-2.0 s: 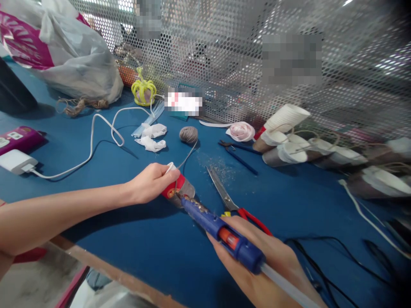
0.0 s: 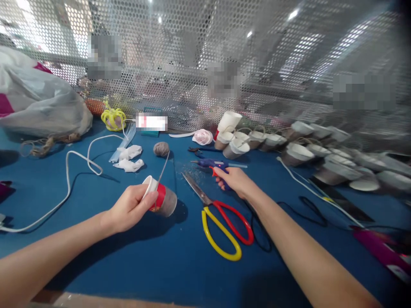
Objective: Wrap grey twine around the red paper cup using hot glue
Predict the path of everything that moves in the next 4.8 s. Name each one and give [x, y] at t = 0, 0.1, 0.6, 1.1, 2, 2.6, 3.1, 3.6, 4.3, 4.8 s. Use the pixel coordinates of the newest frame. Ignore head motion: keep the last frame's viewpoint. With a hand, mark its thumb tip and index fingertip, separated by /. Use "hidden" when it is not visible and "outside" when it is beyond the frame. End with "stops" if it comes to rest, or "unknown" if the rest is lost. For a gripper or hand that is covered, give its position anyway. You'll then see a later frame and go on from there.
red paper cup partly wrapped in twine: [161, 198] [161, 197] [163, 200] [160, 200] [164, 207] [165, 208] [164, 209] [164, 193] [159, 199] [158, 194]
left hand: [157, 193]/[152, 208] [157, 193]/[153, 209] [158, 199]/[153, 214] [160, 184]/[160, 198] [158, 203]/[149, 218] [157, 207]/[150, 221] [156, 206]/[150, 221] [154, 203]/[158, 210] [162, 190]/[161, 193] [158, 187]/[161, 190]
right hand: [212, 168]/[217, 176] [211, 169]/[220, 176] [157, 171]/[157, 176] [178, 159]/[181, 166] [169, 169]/[172, 177] [163, 179]/[166, 188] [160, 184]/[164, 191] [175, 165]/[168, 176] [162, 215]/[163, 188] [217, 163]/[222, 170]

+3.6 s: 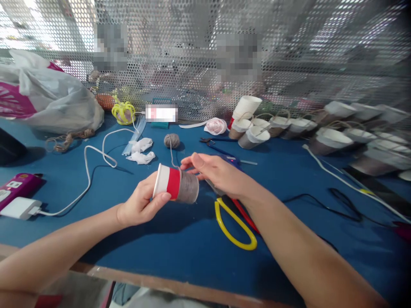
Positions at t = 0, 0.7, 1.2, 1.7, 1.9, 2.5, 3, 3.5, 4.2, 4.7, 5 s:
red paper cup partly wrapped in twine: [177, 185] [172, 190] [171, 186] stops
blue hot glue gun: [232, 161] [232, 161] [232, 161] [233, 146] [236, 160] [212, 192] [208, 201] [207, 201] [204, 204] [203, 204] [202, 207]
left hand: [167, 194]/[172, 201] [175, 182]/[174, 185] [170, 179]/[174, 182] [169, 179]/[171, 185] [169, 179]/[169, 188] [170, 177]/[172, 186] [170, 176]/[172, 186] [170, 175]/[171, 185] [171, 176]/[175, 186] [170, 175]/[173, 185] [170, 175]/[171, 184]
right hand: [187, 157]/[180, 169] [175, 205]/[176, 180] [232, 154]/[238, 161] [232, 159]/[232, 157] [224, 170]/[225, 177] [206, 200]/[204, 200] [203, 208]/[204, 206] [204, 206]/[204, 204] [203, 209]/[202, 208] [202, 209]/[203, 208] [203, 211]/[203, 212]

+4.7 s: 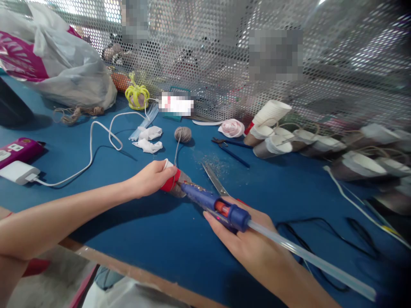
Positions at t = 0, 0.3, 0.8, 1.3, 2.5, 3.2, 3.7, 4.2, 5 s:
blue hot glue gun: [216, 206] [214, 209] [210, 212] [208, 215] [229, 198] [228, 200] [229, 195] [227, 200] [213, 212]
right hand: [208, 211]/[209, 210] [209, 213]/[209, 215] [209, 214]/[208, 215] [210, 219]/[204, 216] [220, 203]/[216, 207] [219, 205]/[218, 206] [218, 201]/[220, 212] [219, 204]/[215, 208] [210, 216]/[210, 218]

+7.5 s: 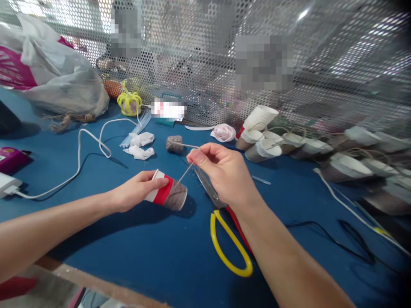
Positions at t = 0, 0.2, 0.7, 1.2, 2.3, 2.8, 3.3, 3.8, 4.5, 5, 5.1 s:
red paper cup partly wrapped in twine: [168, 192] [172, 195] [175, 196] [175, 196] [162, 180] [165, 171] [171, 189] [162, 181] [163, 187] stops
left hand: [172, 179]/[170, 187] [173, 184]/[175, 192] [173, 191]/[177, 197] [171, 193]/[174, 201] [162, 164]/[169, 170] [163, 182]/[167, 173] [164, 176]/[174, 180] [162, 166]/[168, 182] [165, 175]/[166, 187] stops
right hand: [189, 150]/[190, 160] [187, 151]/[189, 161] [182, 155]/[185, 166] [177, 162]/[181, 172] [175, 177]/[176, 159] [175, 166]/[173, 169] [186, 204]/[186, 180] [172, 191]/[180, 173] [170, 203]/[178, 181] [172, 203]/[178, 183] [173, 201]/[179, 181]

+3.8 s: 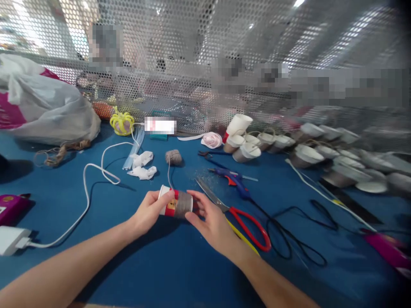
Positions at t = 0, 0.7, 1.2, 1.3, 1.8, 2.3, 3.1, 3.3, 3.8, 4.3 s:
blue hot glue gun: [234, 180] [234, 180] [234, 180] [234, 180] [234, 180] [234, 180] [236, 176] [250, 166] [231, 207] [221, 219]
left hand: [175, 190]/[181, 202] [178, 198]/[179, 207] [179, 198]/[182, 210] [179, 197]/[181, 209] [175, 194]/[178, 203] [175, 196]/[179, 206] [175, 198]/[176, 211] [178, 195]/[176, 209] stops
right hand: [187, 211]/[189, 192] [187, 222]/[188, 199] [187, 221]/[188, 200] [188, 219]/[188, 198] [188, 215]/[188, 197] [188, 215]/[186, 196] [235, 179]/[236, 176] [242, 175]/[240, 174] [222, 217]/[226, 229] [213, 225]/[214, 224]

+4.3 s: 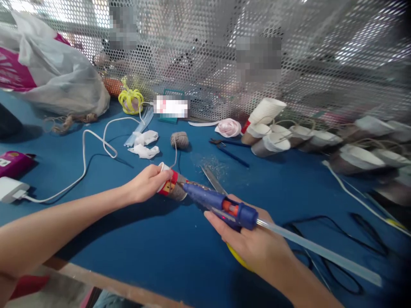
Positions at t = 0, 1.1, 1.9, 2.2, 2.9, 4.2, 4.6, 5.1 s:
blue hot glue gun: [222, 206] [218, 214] [215, 221] [218, 217] [224, 215] [227, 205] [224, 210] [216, 219]
left hand: [174, 172]/[172, 187] [174, 171]/[173, 186] [173, 171]/[171, 186] [173, 172]/[174, 188] [173, 174]/[176, 190] [174, 179]/[170, 197] [173, 174]/[172, 191] [173, 170]/[169, 185]
right hand: [210, 211]/[212, 211] [207, 217]/[211, 220] [209, 220]/[212, 226] [208, 218]/[214, 223] [214, 214]/[213, 220] [224, 216]/[213, 212] [214, 210]/[210, 219] [204, 222]/[213, 228]

